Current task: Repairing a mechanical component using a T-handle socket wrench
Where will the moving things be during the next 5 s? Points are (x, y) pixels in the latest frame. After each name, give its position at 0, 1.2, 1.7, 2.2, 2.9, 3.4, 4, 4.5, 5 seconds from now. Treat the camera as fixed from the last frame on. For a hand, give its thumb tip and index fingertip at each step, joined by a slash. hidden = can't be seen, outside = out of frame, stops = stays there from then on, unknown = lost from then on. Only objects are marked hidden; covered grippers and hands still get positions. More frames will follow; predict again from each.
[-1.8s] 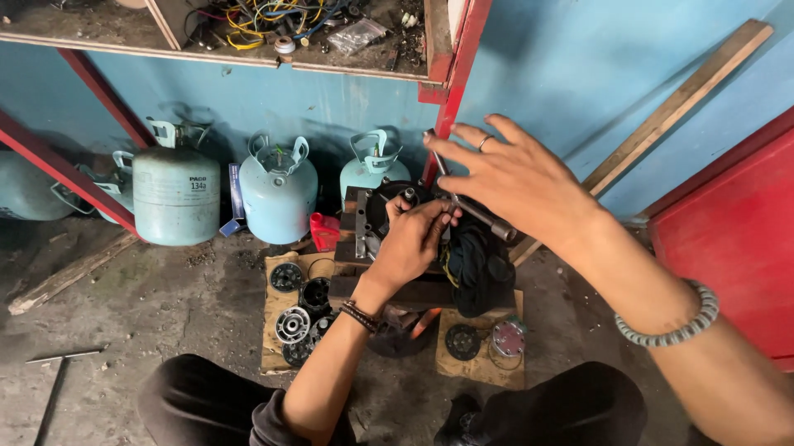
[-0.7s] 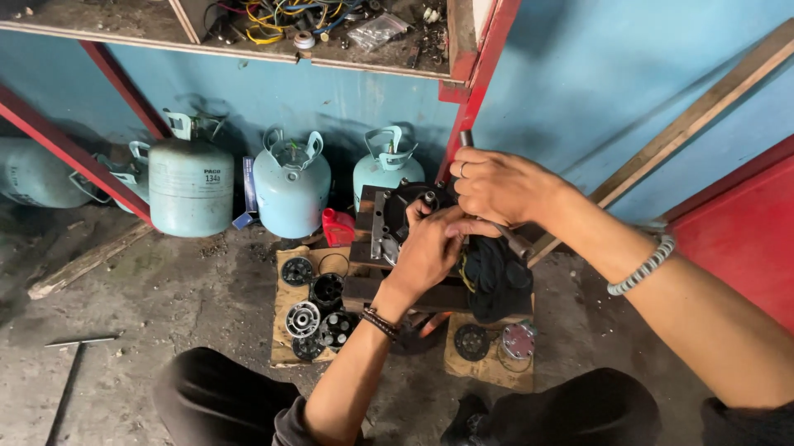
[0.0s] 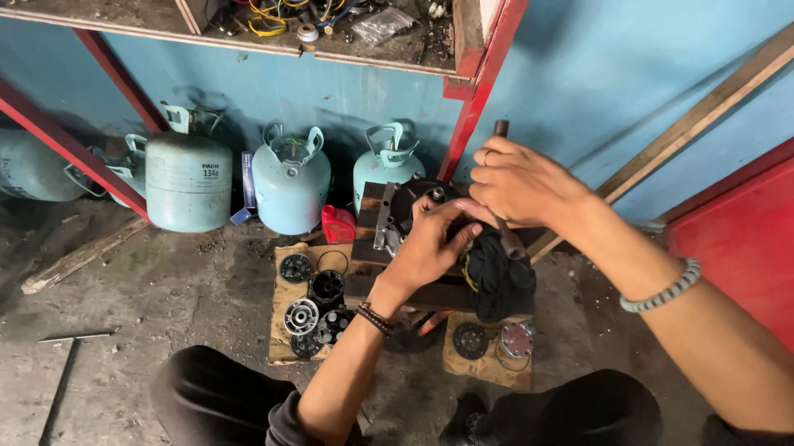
three-way metal socket wrench: (499, 192) (499, 157) (482, 161) (489, 153) (501, 158) (491, 156) (489, 160) stops
black and silver compressor body: (412, 221) (434, 230) stops
left hand: (479, 230)/(481, 220) (475, 199)/(482, 190) (484, 193)/(480, 187) (483, 191)/(478, 193) (476, 193)/(483, 192) (472, 194)/(473, 192) (470, 199)/(470, 201) (472, 198)/(474, 196) (473, 195)/(473, 192)
right hand: (460, 203)/(491, 198) (478, 187)/(502, 170) (471, 174)/(488, 163) (483, 141)/(481, 102) (487, 163)/(506, 185) (500, 165)/(489, 155) (489, 159)/(478, 132) (474, 152)/(502, 160) (491, 171)/(484, 165)

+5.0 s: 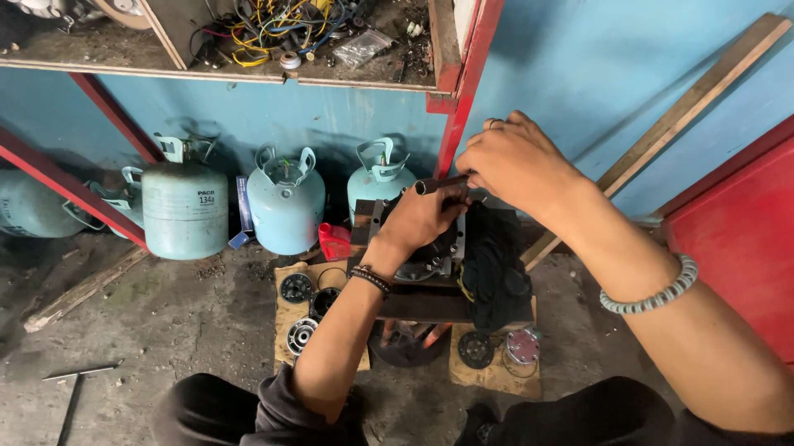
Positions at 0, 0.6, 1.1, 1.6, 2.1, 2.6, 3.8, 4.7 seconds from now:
right hand: (478, 182)/(471, 177) (461, 175)/(485, 196) (477, 175)/(488, 173) (465, 176)/(481, 184) (484, 160)/(463, 152) (469, 171)/(479, 169) (463, 177)/(486, 182) (484, 181)/(496, 166)

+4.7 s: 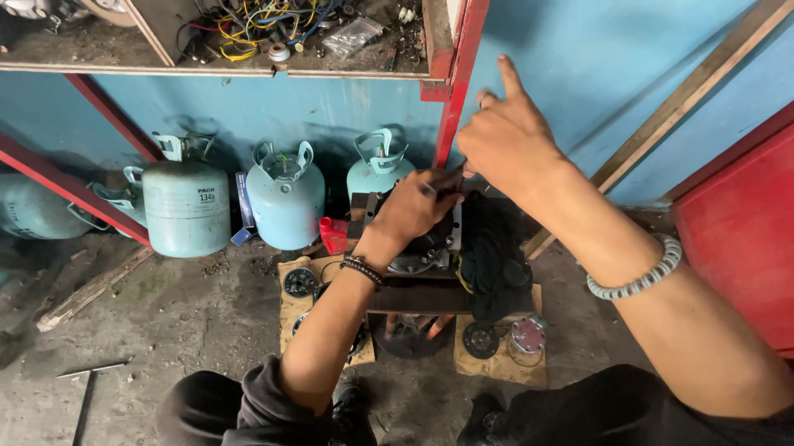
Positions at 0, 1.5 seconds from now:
left hand: (456, 200)/(463, 180) (459, 204)/(459, 201)
right hand: (481, 172)/(494, 156) (462, 171)/(485, 182)

